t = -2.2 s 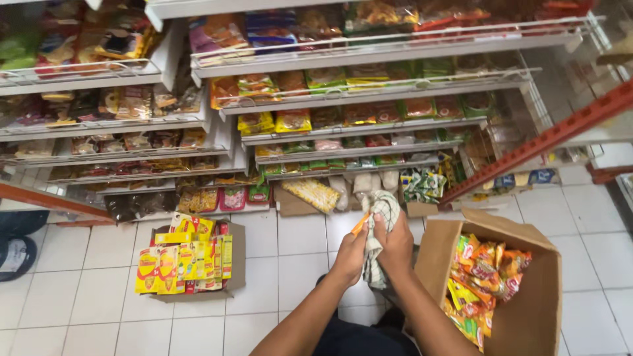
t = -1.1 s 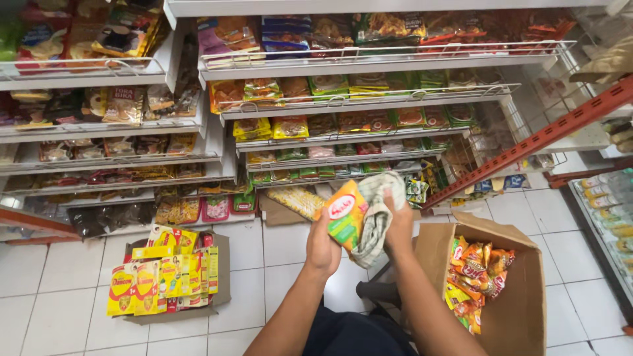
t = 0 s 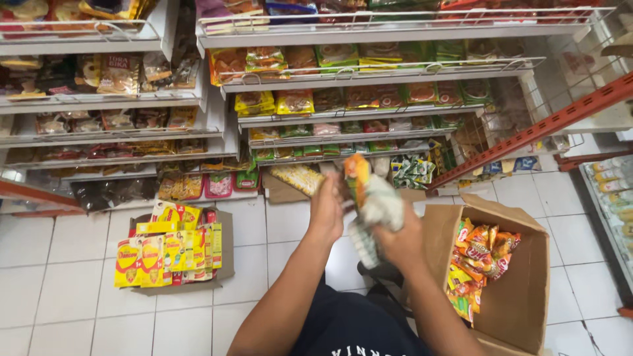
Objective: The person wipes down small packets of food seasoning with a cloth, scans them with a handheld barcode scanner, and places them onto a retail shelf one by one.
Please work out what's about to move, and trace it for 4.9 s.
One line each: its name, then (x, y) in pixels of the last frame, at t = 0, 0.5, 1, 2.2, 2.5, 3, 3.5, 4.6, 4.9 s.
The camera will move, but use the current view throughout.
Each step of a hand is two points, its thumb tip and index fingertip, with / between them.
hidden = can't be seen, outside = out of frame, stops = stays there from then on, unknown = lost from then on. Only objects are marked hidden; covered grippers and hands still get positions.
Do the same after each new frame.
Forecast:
white green-checked cloth: (376, 218) (361, 199) (362, 229) (318, 244) (336, 227) (356, 234) (329, 245) (348, 248) (415, 221)
orange and green seasoning packet: (356, 177) (330, 188) (315, 200) (303, 182) (306, 188) (311, 197) (298, 189) (331, 202) (311, 227)
left hand: (328, 173)/(345, 175) (325, 181)/(355, 173) (296, 170)/(334, 159) (277, 165)/(310, 151) (320, 190)/(354, 176) (293, 186)/(329, 165) (281, 168)/(313, 154) (325, 198)/(348, 199) (308, 202)/(323, 205)
right hand: (370, 223)/(376, 201) (350, 211)/(364, 175) (373, 217)/(365, 209) (333, 247)/(327, 218) (340, 221)/(353, 187) (373, 220)/(364, 200) (343, 229)/(340, 210) (370, 233)/(364, 222) (434, 209)/(433, 204)

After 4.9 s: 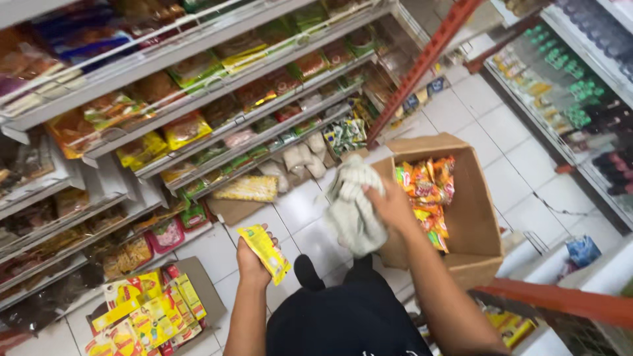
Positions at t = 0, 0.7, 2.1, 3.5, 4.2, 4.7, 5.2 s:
white green-checked cloth: (354, 206) (393, 157) stops
orange and green seasoning packet: (264, 253) (296, 230) (281, 60) outside outside hidden hidden
left hand: (249, 231)/(266, 225) (276, 214)/(284, 205) (277, 66)/(268, 43) outside outside (321, 232)/(321, 230) (401, 209)/(398, 208)
right hand: (364, 189)/(363, 183) (416, 180)/(424, 180) (344, 126)/(332, 124) outside outside (337, 233)/(335, 230) (415, 230)/(411, 230)

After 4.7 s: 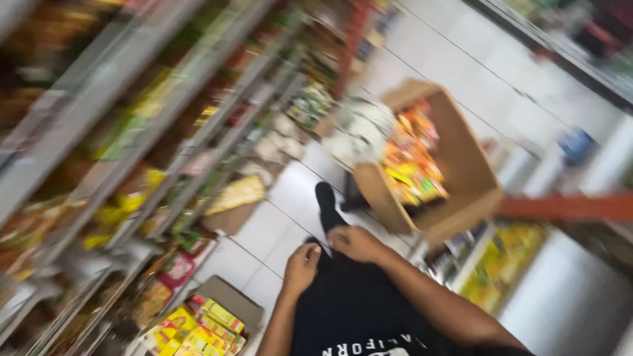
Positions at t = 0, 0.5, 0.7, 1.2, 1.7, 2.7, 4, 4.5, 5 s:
white green-checked cloth: (358, 132) (358, 132) (358, 132) (358, 132) (358, 132) (358, 132) (398, 98) (418, 110) (398, 196)
orange and red seasoning packet: hidden hidden hidden hidden hidden (418, 181) (366, 213) (356, 218) (330, 212)
left hand: (319, 250)/(318, 245) (388, 203)/(386, 199) (409, 201)/(408, 201) (430, 172)/(428, 174) (422, 173)/(421, 175) (414, 169)/(415, 169) (351, 204)/(350, 199) (344, 209)/(342, 204) (333, 215)/(341, 203)
right hand: (334, 245)/(332, 240) (412, 208)/(408, 207) (431, 193)/(426, 191) (429, 158)/(428, 159) (428, 157)/(429, 158) (427, 191)/(418, 187) (370, 140)/(372, 118) (400, 153)/(397, 151) (363, 212)/(374, 179)

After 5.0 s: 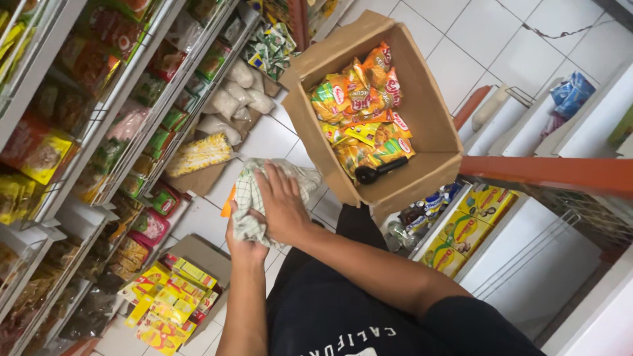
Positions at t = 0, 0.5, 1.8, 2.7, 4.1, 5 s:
white green-checked cloth: (269, 196) (263, 194) (152, 295) (147, 342) outside outside
orange and red seasoning packet: (230, 203) (235, 211) (164, 324) (125, 319) hidden (89, 341)
left hand: (232, 206)/(246, 190) (214, 216)/(227, 191) (139, 335)/(150, 309) (134, 329)/(137, 311) (161, 315)/(154, 293) (95, 343)/(108, 306)
right hand: (246, 209)/(254, 170) (252, 186)/(257, 172) (147, 288)/(138, 274) (155, 327)/(140, 312) outside (150, 333)/(117, 314)

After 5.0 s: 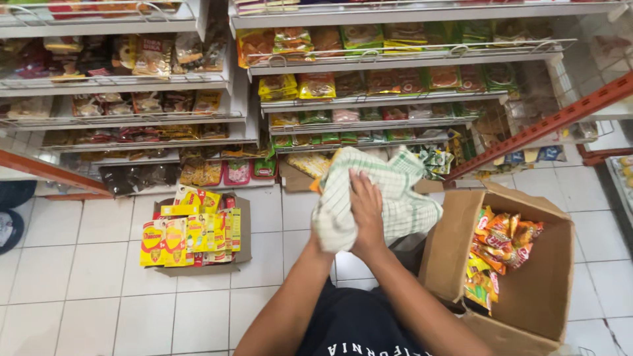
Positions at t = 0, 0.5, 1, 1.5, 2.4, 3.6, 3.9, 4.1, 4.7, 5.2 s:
white green-checked cloth: (371, 198) (372, 211) (328, 235) (325, 238) (504, 203) stops
orange and red seasoning packet: (318, 185) (331, 199) (305, 192) (304, 203) (376, 231) (420, 221) (395, 205) (375, 166) outside outside
left hand: (326, 190)/(348, 182) (307, 187)/(327, 181) (299, 188)/(324, 180) (292, 208)/(312, 199) (363, 213)/(386, 207) (424, 226)/(422, 220) (393, 204)/(393, 198) (372, 167)/(358, 144) outside outside
right hand: (343, 219)/(352, 190) (360, 222)/(363, 198) (336, 248)/(329, 226) (343, 242)/(333, 229) (510, 219)/(513, 215) (426, 216)/(414, 220) (406, 198)/(396, 196) (385, 168)/(379, 156) outside outside

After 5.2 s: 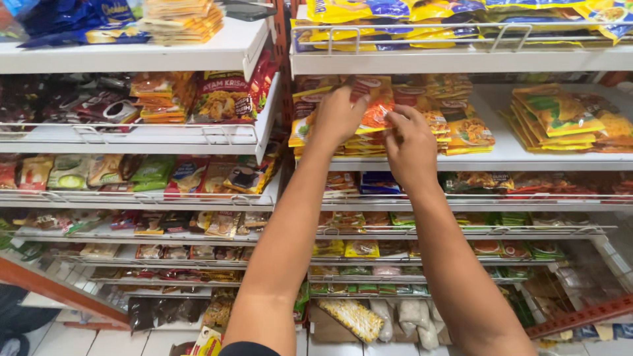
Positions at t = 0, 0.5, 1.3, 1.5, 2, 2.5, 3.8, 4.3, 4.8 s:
left hand: (369, 99)/(358, 80) (364, 106)/(355, 95) (332, 108)/(323, 97) (337, 107)/(327, 101) (333, 108)/(329, 98) (356, 110)/(344, 89) outside outside outside
right hand: (390, 132)/(390, 115) (387, 132)/(385, 118) (366, 143)/(374, 114) (365, 139)/(372, 112) (362, 138)/(374, 109) (356, 145)/(379, 105) outside outside outside

